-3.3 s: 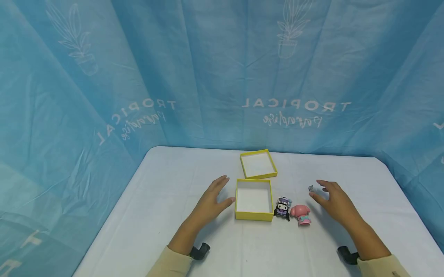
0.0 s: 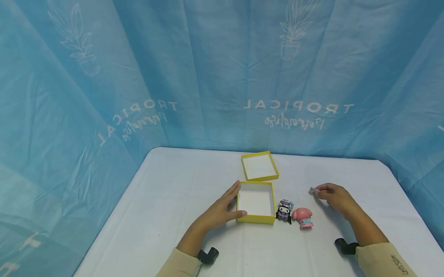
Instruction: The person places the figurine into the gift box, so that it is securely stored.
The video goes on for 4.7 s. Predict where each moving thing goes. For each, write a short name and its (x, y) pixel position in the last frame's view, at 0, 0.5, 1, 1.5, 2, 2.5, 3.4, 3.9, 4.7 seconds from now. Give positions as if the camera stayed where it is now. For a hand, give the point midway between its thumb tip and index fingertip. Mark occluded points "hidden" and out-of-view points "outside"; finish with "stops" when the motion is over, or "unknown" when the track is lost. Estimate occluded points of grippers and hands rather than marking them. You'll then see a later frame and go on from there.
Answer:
tiny gray figurine: (314, 191) (314, 190) (314, 188) (314, 188) (312, 187) (309, 189) (303, 188) (297, 188) (287, 187)
right hand: (308, 191) (306, 189) (307, 186) (306, 184) (303, 184) (300, 184) (294, 187) (288, 187) (276, 186)

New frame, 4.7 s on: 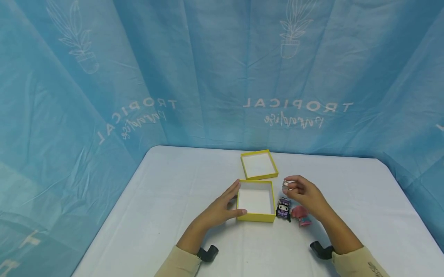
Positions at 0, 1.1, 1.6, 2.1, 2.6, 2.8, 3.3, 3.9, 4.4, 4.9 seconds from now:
tiny gray figurine: (286, 185) (270, 186) (262, 186) (255, 187) (248, 189) (247, 189) (245, 191) (245, 194) stops
right hand: (276, 184) (260, 185) (252, 184) (246, 186) (240, 188) (239, 189) (237, 190) stops

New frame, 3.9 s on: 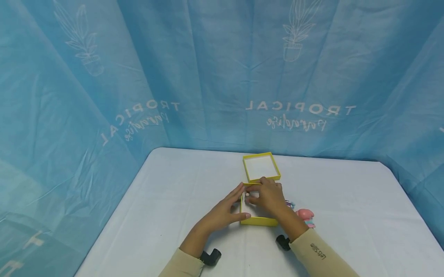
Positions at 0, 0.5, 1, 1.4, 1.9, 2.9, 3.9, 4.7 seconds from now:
right hand: (238, 194) (238, 195) (239, 196) (238, 195) (239, 193) (251, 183) (271, 181) (282, 188)

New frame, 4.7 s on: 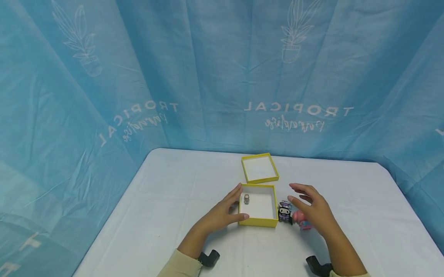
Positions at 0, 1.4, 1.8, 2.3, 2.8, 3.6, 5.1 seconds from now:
pink My Melody figurine: (301, 219) (302, 219) (302, 219) (303, 219) (303, 219) (305, 215) (305, 207)
right hand: (281, 189) (293, 209) (293, 213) (294, 217) (295, 217) (296, 212) (293, 203)

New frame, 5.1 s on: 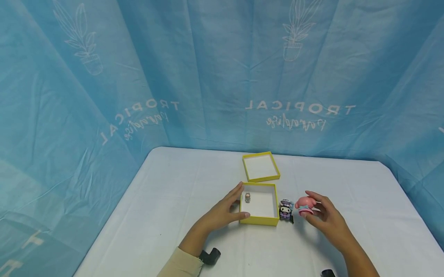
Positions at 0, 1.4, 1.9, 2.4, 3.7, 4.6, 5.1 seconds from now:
pink My Melody figurine: (306, 205) (298, 202) (293, 201) (287, 200) (271, 201) (257, 201) (252, 203)
right hand: (294, 202) (284, 197) (279, 197) (272, 197) (258, 196) (247, 197) (243, 201)

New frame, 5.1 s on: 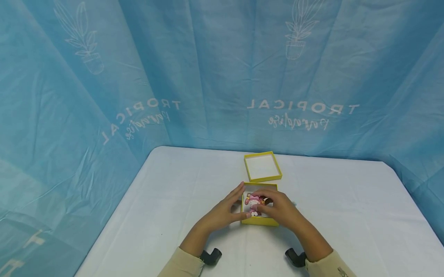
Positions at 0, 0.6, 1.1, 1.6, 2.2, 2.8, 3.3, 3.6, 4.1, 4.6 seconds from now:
right hand: (245, 201) (245, 203) (243, 204) (243, 206) (243, 203) (247, 196) (256, 189) (264, 187) (272, 186) (278, 188)

